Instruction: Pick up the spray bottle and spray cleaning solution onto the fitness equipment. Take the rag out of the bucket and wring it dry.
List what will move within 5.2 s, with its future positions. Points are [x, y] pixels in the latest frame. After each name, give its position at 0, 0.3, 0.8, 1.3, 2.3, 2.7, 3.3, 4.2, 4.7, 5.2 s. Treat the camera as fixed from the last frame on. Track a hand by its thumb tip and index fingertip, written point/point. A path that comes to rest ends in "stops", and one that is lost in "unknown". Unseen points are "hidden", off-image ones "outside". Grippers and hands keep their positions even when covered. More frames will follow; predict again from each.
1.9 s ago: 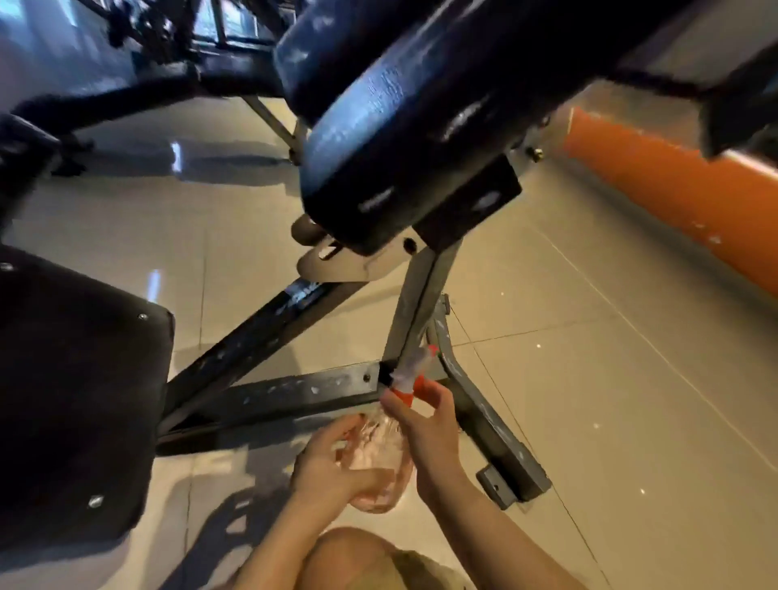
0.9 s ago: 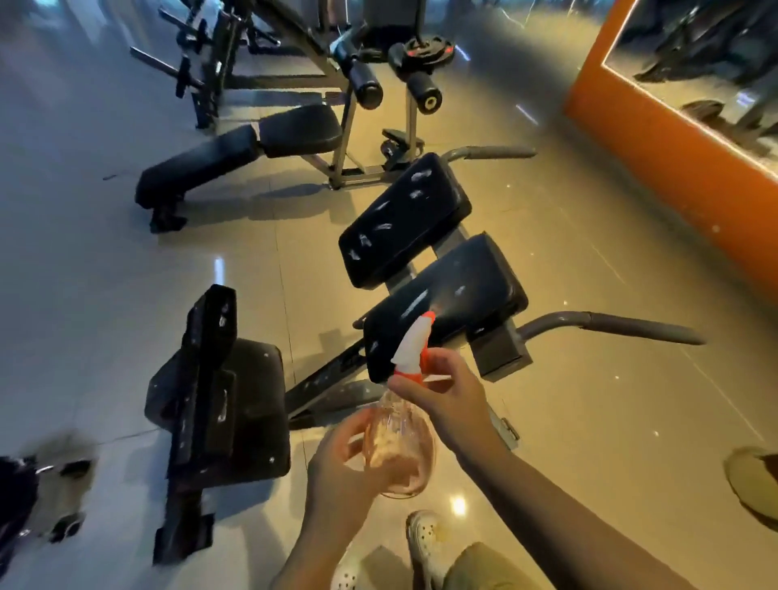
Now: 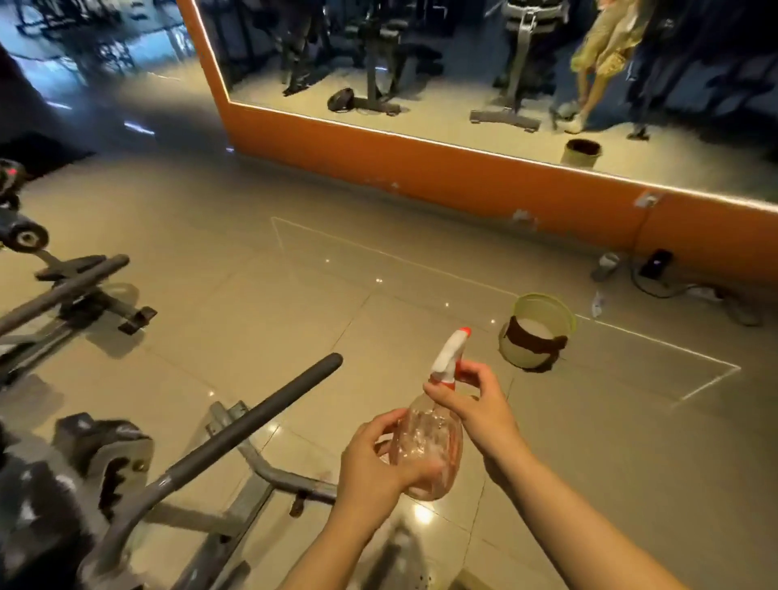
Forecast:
clear spray bottle with white and red trigger: [430, 433] [579, 378] [584, 277] [592, 225] [603, 243] [560, 292] [551, 304] stops
left hand: [441, 466]/[408, 406] [581, 414]/[562, 357] [592, 293]/[580, 270] [587, 239]/[578, 226] [578, 250]/[568, 246] [556, 284]/[556, 287] [535, 308]/[527, 304] [520, 322]/[512, 316] [516, 321]/[515, 319] [519, 310]/[519, 309]
right hand: [424, 384]/[448, 358] [583, 330]/[612, 331] [592, 245]/[612, 260] [622, 210]/[617, 207] [602, 235]/[603, 237] [558, 287]/[558, 288] [550, 299]/[547, 296] [552, 340]/[541, 342] [550, 339]/[549, 344] [551, 329]/[547, 320]

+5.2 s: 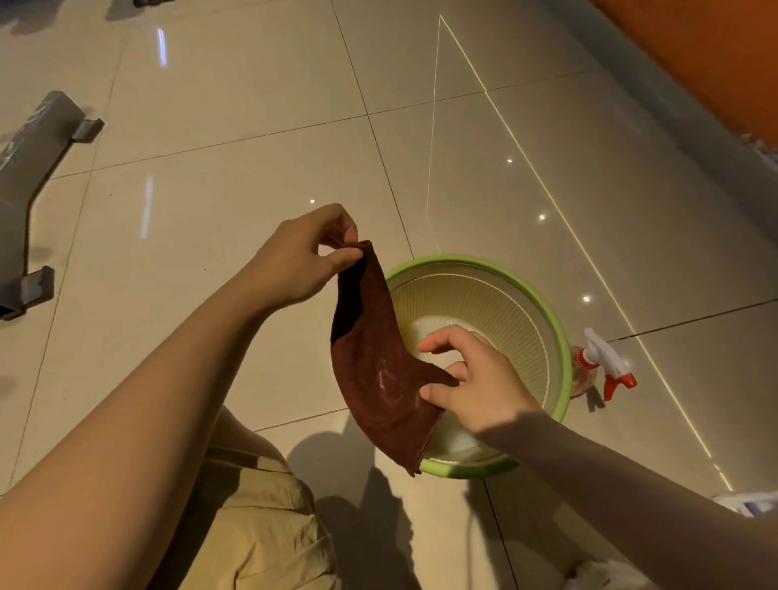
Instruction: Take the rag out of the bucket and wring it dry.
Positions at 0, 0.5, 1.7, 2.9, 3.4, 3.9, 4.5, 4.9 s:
left hand: [360, 250]/[353, 243] [72, 127]/[35, 5] unknown
right hand: [416, 392]/[411, 355] [304, 123]/[259, 22] unknown

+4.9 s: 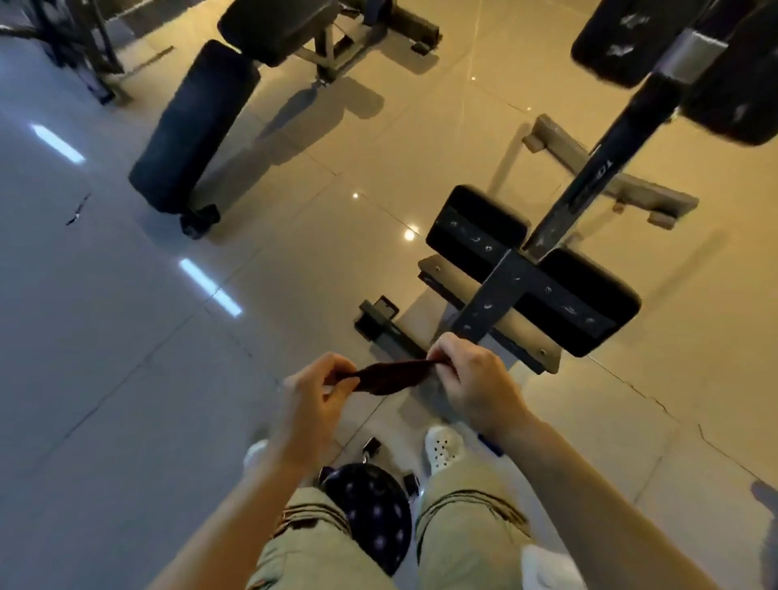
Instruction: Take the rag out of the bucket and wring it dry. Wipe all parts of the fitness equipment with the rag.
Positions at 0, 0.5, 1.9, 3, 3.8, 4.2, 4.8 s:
dark reddish-brown rag: [389, 376] [406, 355] [370, 380] [413, 346] [384, 331] [412, 340] [487, 284]
left hand: [355, 383]/[362, 376] [390, 346]/[392, 339] [360, 361]/[350, 365] [412, 335]/[405, 331] [383, 303]/[376, 303] [412, 321]/[407, 323] [477, 256]/[487, 245]
right hand: [436, 365]/[430, 366] [437, 351]/[430, 351] [407, 364]/[397, 373] [446, 338]/[440, 345] [413, 329]/[410, 333] [444, 349]/[442, 345] [489, 273]/[517, 271]

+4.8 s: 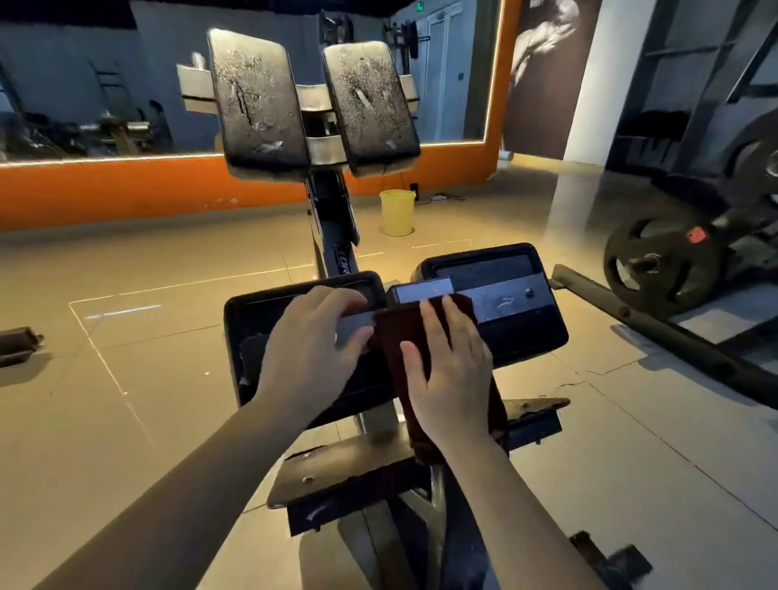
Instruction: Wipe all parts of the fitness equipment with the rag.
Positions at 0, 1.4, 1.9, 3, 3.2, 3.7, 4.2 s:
dark reddish-brown rag: [419, 359] [411, 364] [415, 357] [400, 282] [408, 298] [404, 295] [425, 301]
left hand: [369, 328]/[363, 301] [255, 316]/[295, 271] [266, 329]/[308, 294] [264, 317]/[302, 298] [261, 316]/[295, 296] [258, 315]/[294, 299] [255, 312]/[293, 300]
right hand: [407, 338]/[429, 299] [408, 367]/[432, 324] [404, 363]/[446, 329] [398, 282]/[412, 271] [412, 280]/[432, 276] [404, 263]/[425, 273] [427, 265]/[453, 257]

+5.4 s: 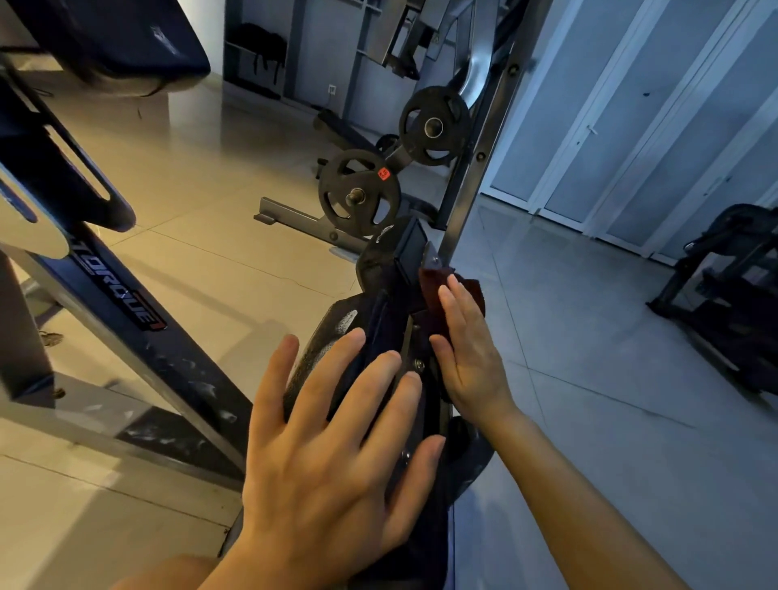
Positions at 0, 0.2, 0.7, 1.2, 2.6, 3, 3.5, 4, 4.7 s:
dark reddish-brown rag: [442, 298] [471, 334] [436, 302] [459, 344] [416, 323] [423, 333] [467, 372] [458, 377] [427, 325]
left hand: [424, 422]/[398, 378] [424, 423]/[401, 381] [421, 420]/[395, 386] [408, 416]/[370, 376] [456, 501]/[442, 448] [454, 502]/[444, 446] [464, 501]/[456, 448] [450, 497]/[442, 447] [447, 493]/[440, 450]
right hand: [434, 328]/[441, 281] [451, 385]/[456, 342] [430, 314]/[450, 270] [462, 359]/[470, 315] [422, 320]/[419, 285] [434, 322]/[429, 297] [464, 380]/[471, 335] [457, 380]/[467, 331] [421, 327]/[441, 274]

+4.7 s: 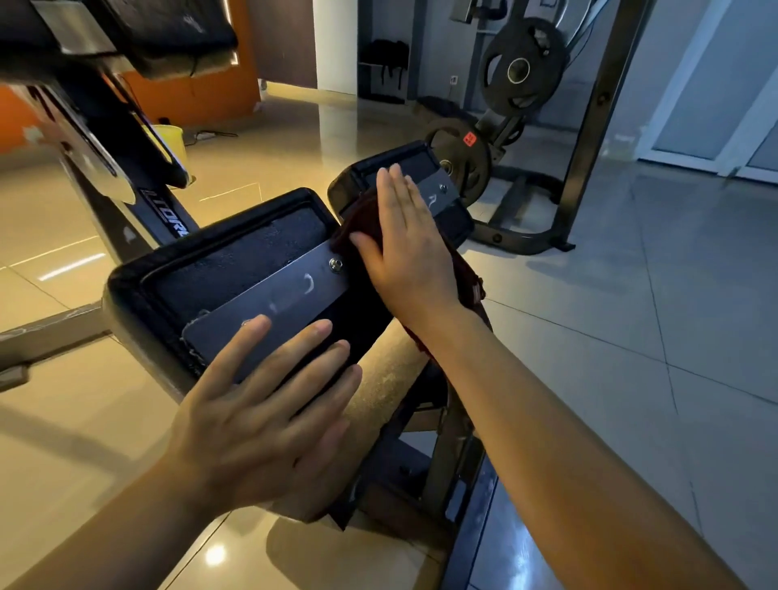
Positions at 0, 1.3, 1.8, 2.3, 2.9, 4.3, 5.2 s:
dark reddish-brown rag: [371, 231] [458, 380] [423, 326] [427, 318] [360, 215] [423, 337] [391, 247]
left hand: [336, 394]/[343, 351] [328, 390]/[341, 348] [331, 391]/[341, 349] [329, 391]/[341, 348] [330, 389]/[339, 347] outside/[149, 436] [389, 449]/[394, 394]
right hand: [356, 230]/[386, 173] [444, 383]/[493, 336] [408, 305]/[441, 251] [426, 313]/[452, 266] [349, 210]/[379, 153] [378, 308]/[388, 206] [383, 255]/[427, 205]

